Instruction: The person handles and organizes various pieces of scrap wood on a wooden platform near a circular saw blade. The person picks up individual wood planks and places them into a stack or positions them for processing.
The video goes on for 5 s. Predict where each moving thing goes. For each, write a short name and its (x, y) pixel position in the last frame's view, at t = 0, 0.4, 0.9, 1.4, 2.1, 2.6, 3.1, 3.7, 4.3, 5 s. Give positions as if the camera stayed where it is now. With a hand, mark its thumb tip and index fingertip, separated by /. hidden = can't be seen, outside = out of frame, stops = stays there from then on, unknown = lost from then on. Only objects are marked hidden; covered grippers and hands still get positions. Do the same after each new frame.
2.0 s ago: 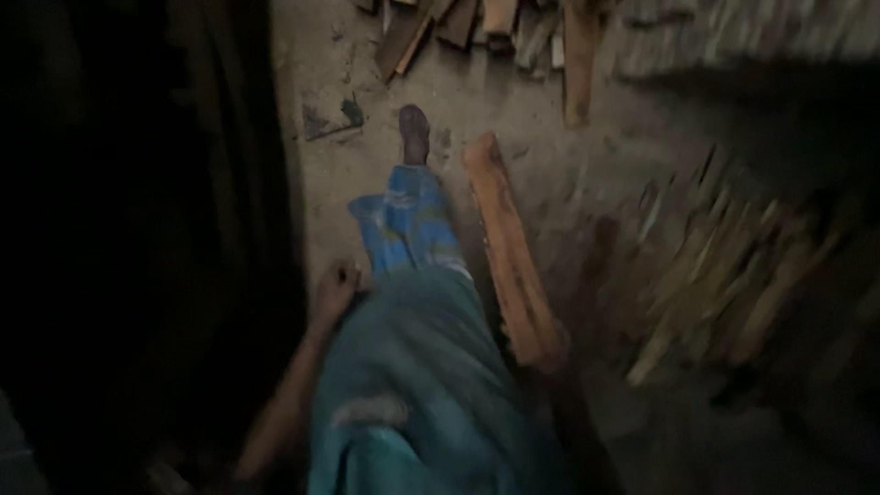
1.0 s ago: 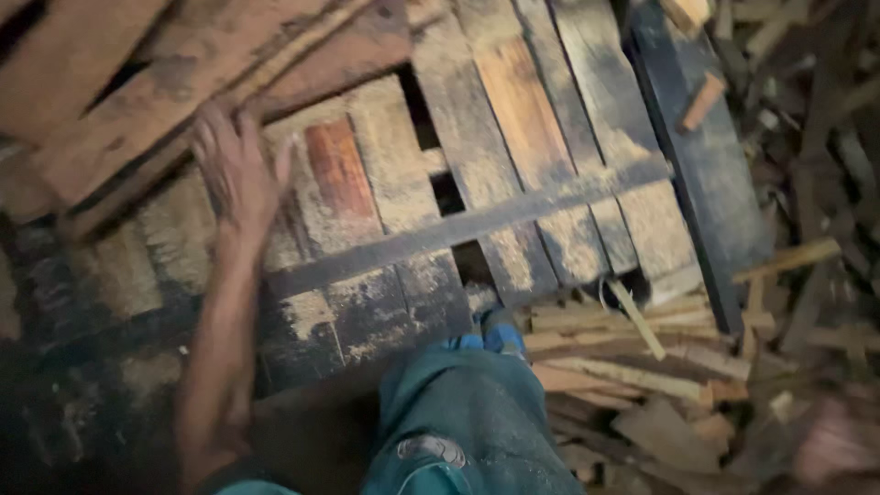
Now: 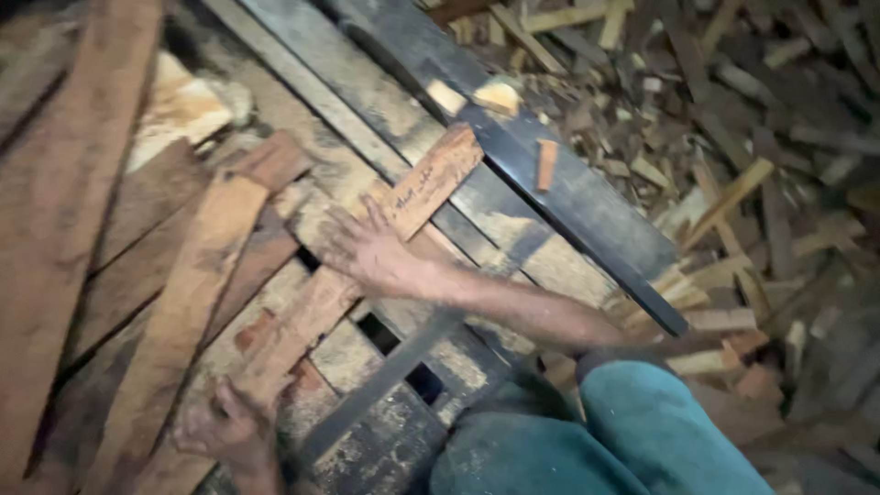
long reddish plank with dark marks: (323, 305) (370, 301) (369, 265) (316, 208) (357, 250) (346, 319) (186, 294) (311, 316) (310, 320) (288, 343)
sliding wooden saw platform with metal fence: (399, 364) (399, 364) (385, 272) (342, 233) (404, 315) (364, 349) (331, 339) stops
left hand: (252, 381)/(219, 380) (342, 395)/(272, 370) (336, 334)/(281, 301) (304, 290)/(239, 267) (349, 342)/(296, 282) (337, 333)/(338, 325) (225, 286)/(197, 257) (289, 381)/(235, 365) (280, 372)/(244, 361) (269, 409)/(220, 402)
right hand: (350, 298)/(317, 254) (400, 293)/(396, 270) (387, 256)/(384, 228) (335, 208)/(324, 184) (387, 233)/(376, 196) (381, 292)/(371, 265) (139, 332)/(141, 267) (340, 298)/(338, 273) (341, 306)/(344, 278) (335, 313)/(341, 292)

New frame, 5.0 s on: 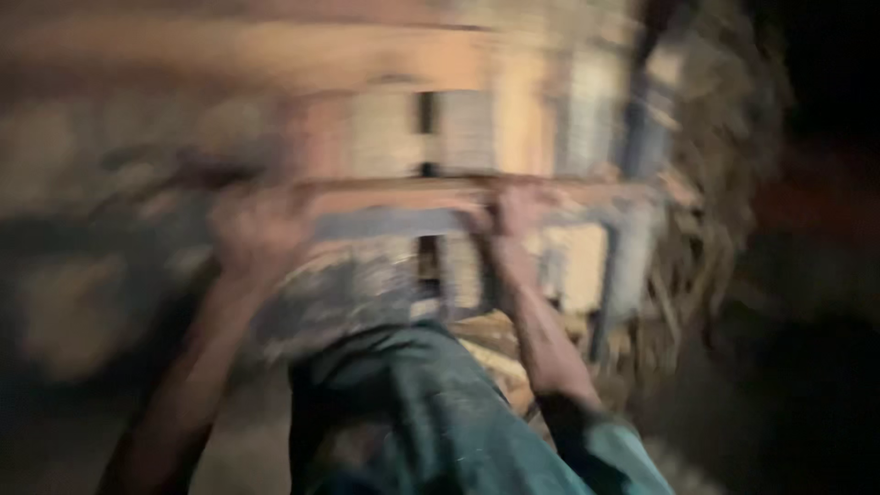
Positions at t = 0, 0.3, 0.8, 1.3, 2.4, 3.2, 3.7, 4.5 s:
long reddish plank with dark marks: (413, 197) (460, 182) (506, 146) (500, 160) hidden hidden hidden hidden
narrow brown wood plank: (275, 58) (275, 58) (275, 58) (275, 58) (275, 58) (414, 185) (599, 242) (584, 238)
sliding wooden saw platform with metal fence: (429, 221) (419, 202) (438, 176) (443, 162) (425, 192) stops
left hand: (340, 242)/(302, 181) (333, 229)/(279, 168) (341, 194)/(311, 117) (353, 216)/(351, 109) (270, 180)/(282, 96) (391, 192)/(393, 167) (573, 238)/(592, 218) (556, 236)/(572, 209)
right hand: (462, 213)/(492, 206) (455, 184)/(487, 158) (513, 147)/(518, 118) (493, 138)/(521, 117) unknown

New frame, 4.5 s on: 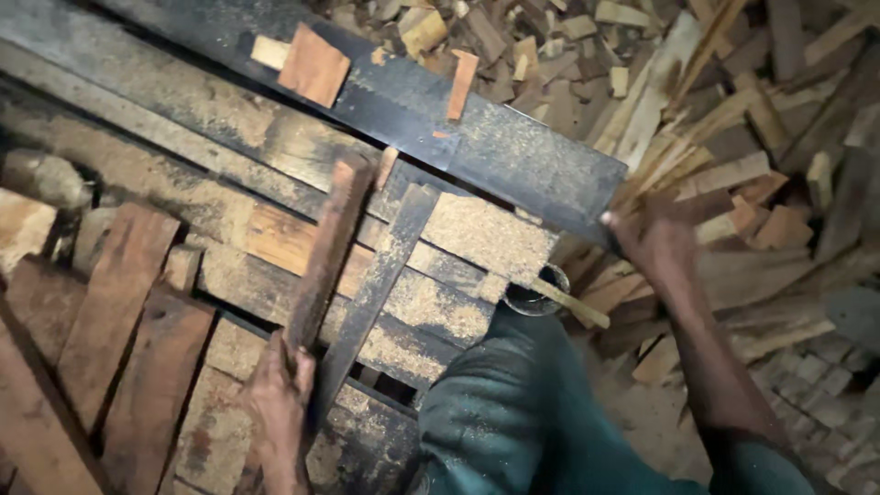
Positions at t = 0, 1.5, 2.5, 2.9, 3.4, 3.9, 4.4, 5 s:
narrow brown wood plank: (303, 323) (323, 293) (348, 292) (330, 278) (273, 283) (327, 294) (228, 330) (332, 320)
sliding wooden saw platform with metal fence: (341, 357) (341, 357) (341, 357) (328, 351) (296, 344) (351, 362) stops
left hand: (299, 352)/(277, 333) (329, 315)/(310, 284) (374, 352)/(298, 340) (351, 332)/(278, 333) (330, 331)/(242, 326) (318, 363)/(294, 374) (313, 364)/(298, 346) (363, 376)/(292, 390)
right hand: (605, 214)/(634, 202) (428, 267)/(426, 250) (360, 288)/(338, 264) (335, 279)/(306, 267) (275, 262)/(267, 255) (374, 282)/(365, 247) (236, 389)/(207, 352) (330, 348)/(304, 333)

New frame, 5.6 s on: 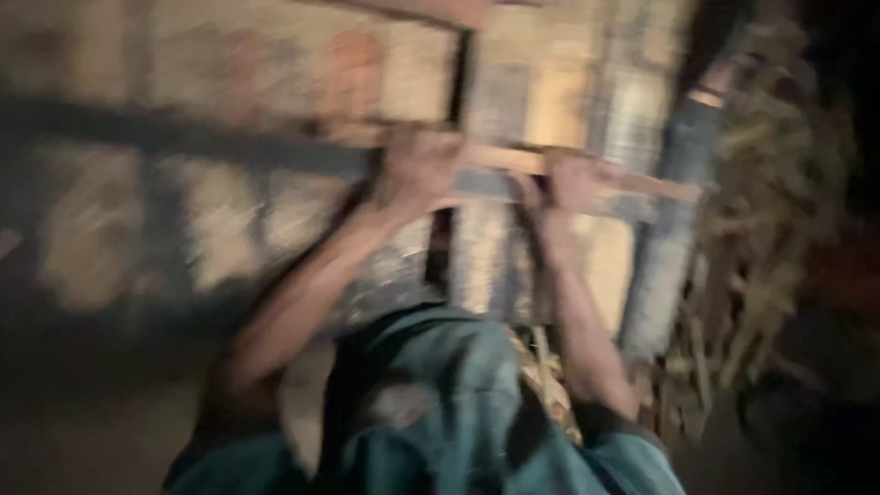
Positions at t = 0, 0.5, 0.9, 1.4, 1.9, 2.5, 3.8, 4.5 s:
narrow brown wood plank: (509, 159) (539, 116) (522, 105) (504, 166) (559, 180) (558, 173) (531, 202) (535, 141)
sliding wooden saw platform with metal fence: (451, 179) (437, 126) (436, 135) (416, 160) (419, 185) (419, 185) (419, 185) (432, 154)
left hand: (461, 207)/(461, 136) (437, 164)/(430, 71) (436, 181)/(457, 68) (424, 222)/(458, 119) (455, 157)/(470, 113) (485, 223)/(482, 155) (488, 235)/(483, 173) (488, 195)/(467, 114)
right hand: (512, 175)/(545, 152) (524, 132)/(559, 104) (510, 122)/(544, 88) (491, 155)/(514, 139) (504, 186)/(542, 170) (532, 191)/(567, 160) (515, 214)/(557, 199) (529, 162)/(573, 133)

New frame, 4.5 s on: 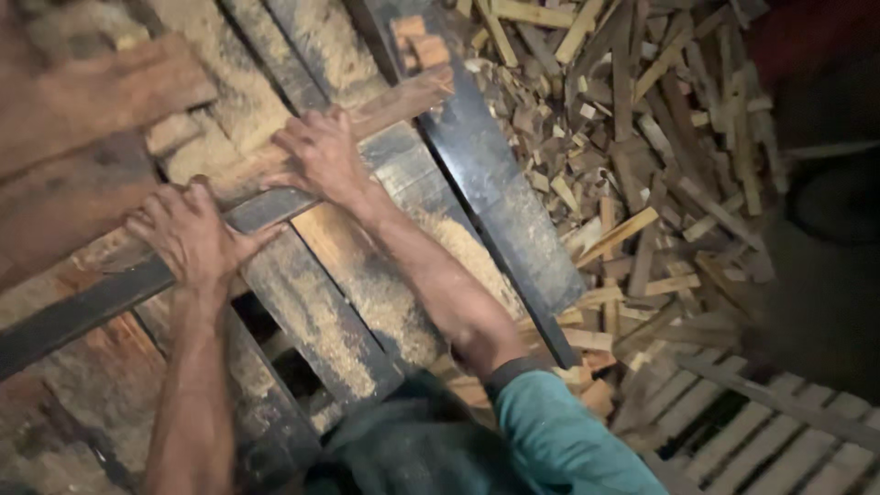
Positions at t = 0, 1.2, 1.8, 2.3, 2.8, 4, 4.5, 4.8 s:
wide tan wood plank: hidden outside (232, 205) (385, 208) (386, 146) (135, 116) (159, 186) (179, 211)
sliding wooden saw platform with metal fence: (213, 241) (211, 277) (211, 277) (275, 253) (264, 209) (179, 256) stops
left hand: (282, 235)/(203, 191) outside (185, 269)/(96, 208) (279, 265)/(219, 220) (267, 227)/(205, 180) (177, 129)/(109, 114) (212, 248)/(160, 220) (172, 294)/(74, 217)
right hand: (271, 187)/(278, 140) outside (222, 196)/(228, 162) (305, 218)/(325, 198) (303, 164)/(306, 151) (299, 153)/(276, 88) (214, 166)/(229, 139) (253, 196)/(255, 173)

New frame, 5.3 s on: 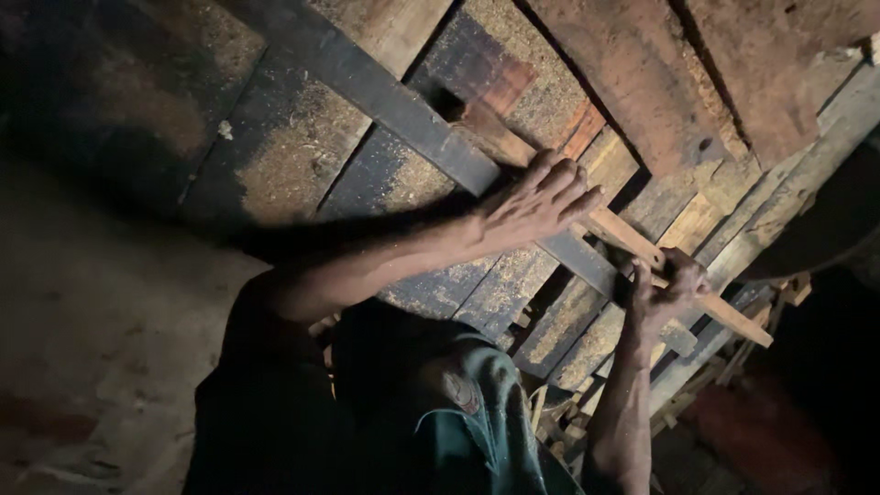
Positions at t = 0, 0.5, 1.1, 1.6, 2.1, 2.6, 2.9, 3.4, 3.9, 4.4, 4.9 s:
wide tan wood plank: (612, 227) (611, 224) (622, 219) (736, 238) (713, 354) hidden hidden hidden hidden hidden hidden
light brown wood plank: hidden hidden hidden hidden outside outside outside (662, 371) (657, 366) (715, 301) (655, 337)
sliding wooden saw platform with metal fence: (567, 247) (567, 247) (591, 242) (624, 225) (568, 280) (568, 280) (568, 280) (568, 280) (561, 296) (597, 262) (569, 291)
left hand: (564, 212)/(603, 180) (555, 204)/(597, 175) (516, 221)/(544, 165) (534, 203)/(587, 126) (545, 304)/(626, 252) outside (501, 15)/outside (606, 316)/(651, 304) (563, 313)/(617, 281) (605, 294)/(697, 223) (630, 319)/(646, 290)
right hand: (635, 259)/(663, 258) (634, 254)/(660, 254) (639, 245)/(678, 239) (692, 240)/(740, 215) (686, 325)/(705, 335) outside (699, 436)/(712, 441) (608, 315)/(672, 322) (605, 301)/(649, 304) (667, 252)/(713, 236) (662, 414)/(702, 420)

